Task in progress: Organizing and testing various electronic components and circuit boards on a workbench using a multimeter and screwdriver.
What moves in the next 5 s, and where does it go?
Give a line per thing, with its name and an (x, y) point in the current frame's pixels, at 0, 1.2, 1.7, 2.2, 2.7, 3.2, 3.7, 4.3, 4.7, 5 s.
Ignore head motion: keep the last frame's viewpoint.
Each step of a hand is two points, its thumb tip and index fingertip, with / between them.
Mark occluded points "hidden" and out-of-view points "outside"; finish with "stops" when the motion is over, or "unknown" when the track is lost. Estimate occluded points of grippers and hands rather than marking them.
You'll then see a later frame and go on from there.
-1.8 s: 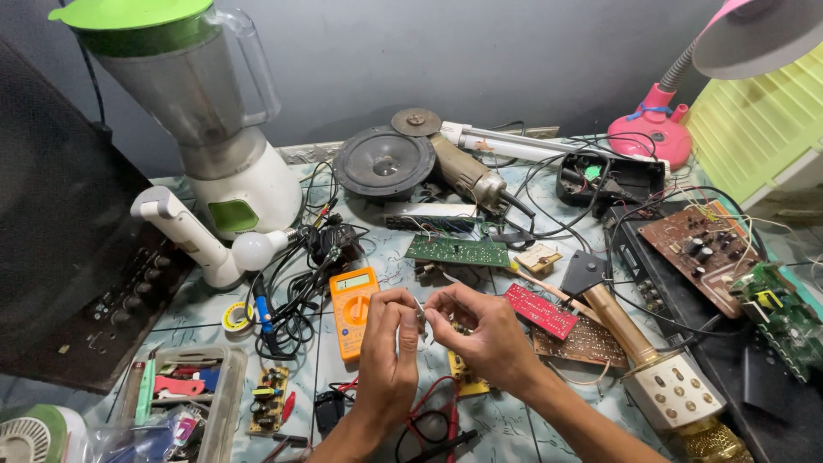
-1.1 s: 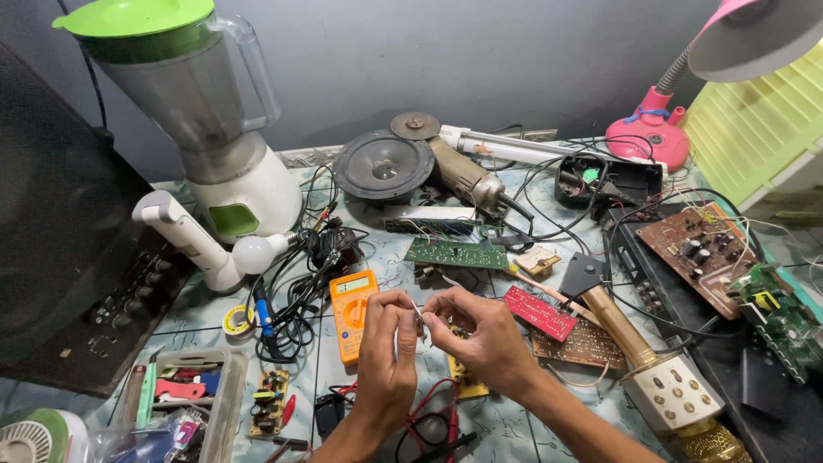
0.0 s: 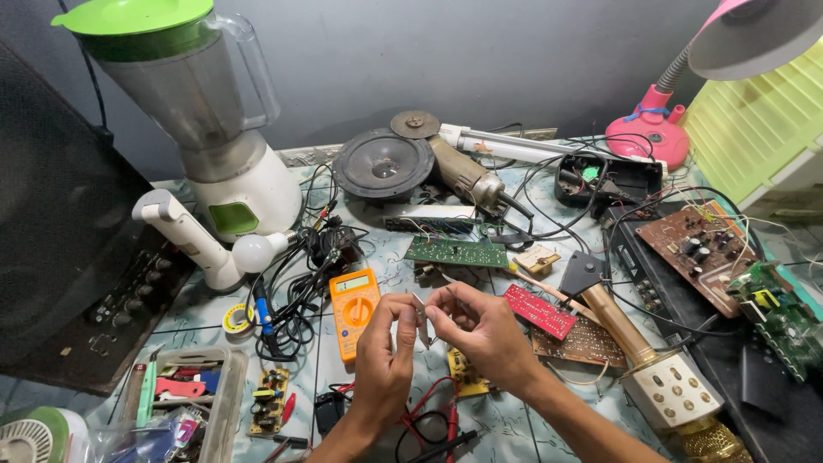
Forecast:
small black transistor: hidden (418, 310) (417, 309) (416, 309) (416, 308) (418, 313) (417, 314) (418, 319) (433, 306) (441, 296)
left hand: (410, 313)/(419, 325) (401, 302)/(419, 311) (401, 301)/(418, 302) (398, 302)/(415, 302) (398, 302)/(417, 301) (400, 301)/(409, 320) (397, 299)/(412, 308) (398, 300)/(412, 314) (413, 304)/(420, 322) (436, 332)/(425, 342)
right hand: (428, 313)/(428, 316) (422, 321)/(415, 307) (423, 320)/(423, 310) (421, 321)/(424, 309) (418, 322)/(418, 299) (423, 323)/(426, 311) (421, 325)/(427, 313) (419, 331)/(428, 319) (437, 317)/(444, 304) (441, 304)/(451, 295)

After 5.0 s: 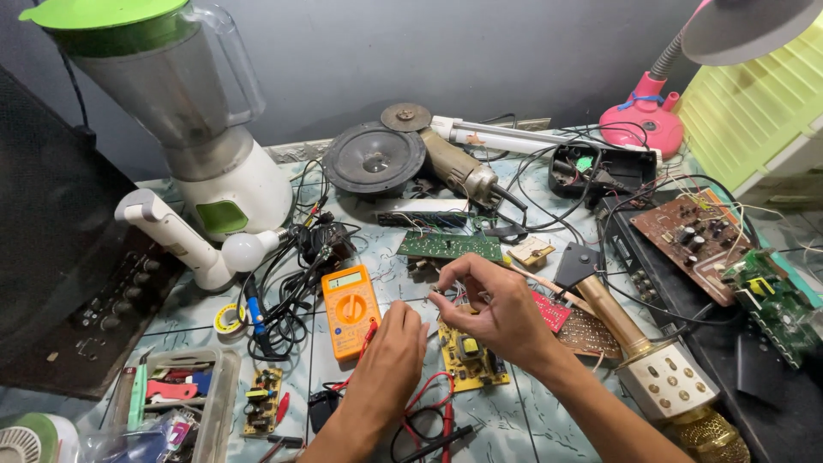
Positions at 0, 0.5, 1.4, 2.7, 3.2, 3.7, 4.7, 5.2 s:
small black transistor: (432, 292) (430, 294) (430, 297) (425, 298) (423, 300) (416, 301) stops
left hand: (430, 328)/(419, 338) (442, 338)/(437, 333) (485, 413)/(485, 406) (417, 311)/(421, 298) (416, 313)/(416, 300) (411, 310)/(409, 300) (407, 312)/(406, 305) (410, 308)/(408, 296)
right hand: (433, 300)/(442, 290) (432, 303)/(441, 293) (431, 305)/(438, 294) (429, 308)/(431, 294) (426, 307)/(431, 304) (425, 309)/(427, 303) (419, 316)/(424, 306) (424, 306)/(422, 295)

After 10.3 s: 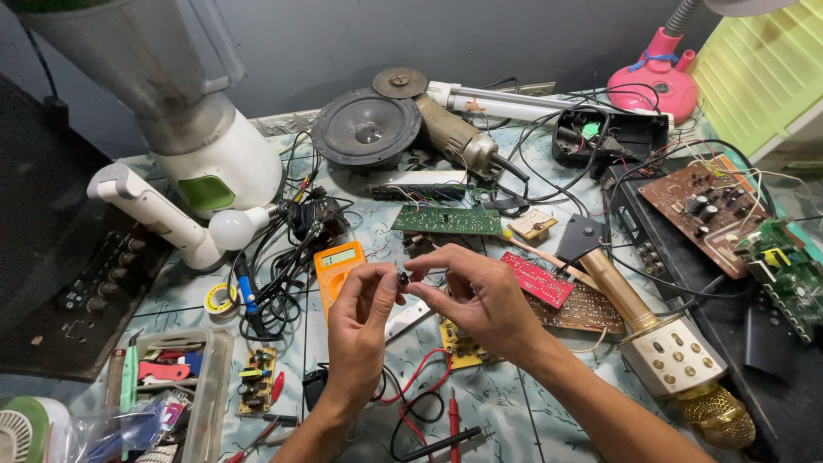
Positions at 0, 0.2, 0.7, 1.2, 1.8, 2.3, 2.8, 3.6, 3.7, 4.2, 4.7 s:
right hand: (411, 293)/(407, 271) (411, 293)/(408, 273) (414, 292)/(410, 269) (412, 294)/(412, 271) (416, 292)/(419, 278) (418, 291)/(421, 280) (417, 292)/(420, 281) (418, 288)/(421, 281) (418, 287)/(421, 280) (420, 286)/(412, 269) (418, 282)/(406, 272)

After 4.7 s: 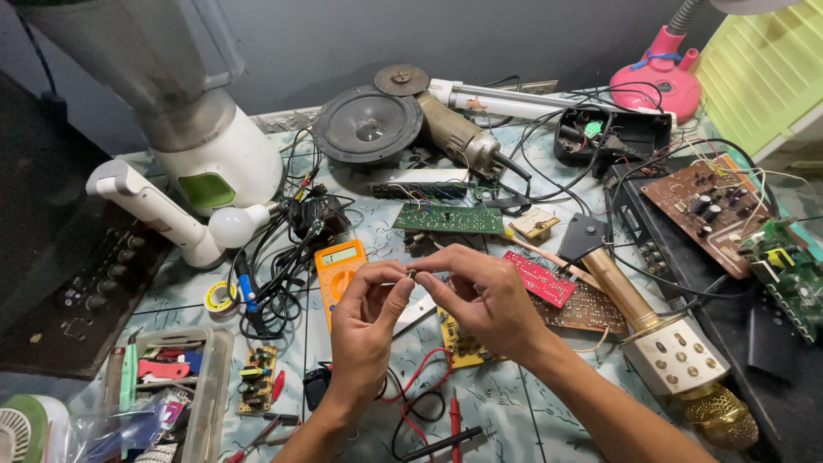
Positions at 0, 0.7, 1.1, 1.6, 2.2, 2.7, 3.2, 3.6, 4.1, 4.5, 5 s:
small black transistor: (411, 273) (413, 274) (412, 273) (412, 274) (414, 276) (422, 264) (423, 262) (425, 258) (432, 251) stops
left hand: (407, 287)/(404, 283) (408, 286)/(402, 275) (407, 286)/(402, 273) (408, 287)/(404, 277) (409, 286)/(409, 274) (456, 339)/(447, 335) (451, 357)/(449, 346) (445, 346)/(457, 351) (445, 322)/(447, 294) (418, 306)/(438, 286) (445, 328)/(449, 319)
right hand: (420, 281)/(408, 271) (421, 280)/(410, 273) (419, 284)/(408, 275) (422, 282)/(411, 280) (421, 286)/(420, 281) (425, 272)/(426, 264) (427, 269)/(428, 263) (432, 266)/(431, 264) (437, 259)/(438, 253) (439, 256)/(440, 250) (441, 252)/(442, 249)

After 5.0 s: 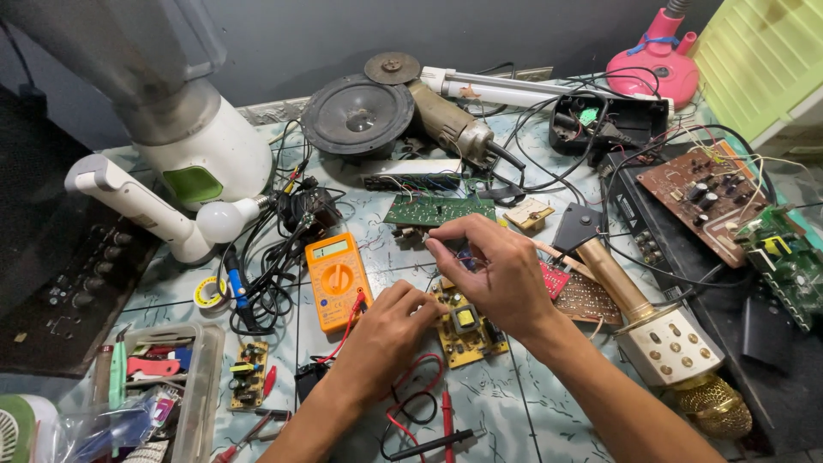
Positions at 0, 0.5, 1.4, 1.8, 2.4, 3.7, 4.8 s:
small black transistor: (426, 238) (434, 229) (557, 315) (542, 373) (482, 344) (478, 351) (489, 354)
yellow circuit board with transformer: (467, 324) (470, 320) (482, 315) (486, 323) (480, 318) stops
left hand: (438, 321)/(442, 312) (443, 323)/(444, 317) (451, 324)/(453, 317) (465, 346)/(496, 300) (472, 326)/(501, 308) (467, 322)/(503, 307) (471, 332)/(503, 311)
right hand: (432, 245)/(433, 241) (439, 238)/(440, 233) (565, 334)/(565, 319) (545, 377)/(545, 374) (495, 356)/(491, 344) (496, 358)/(484, 346) (498, 363)/(493, 347)

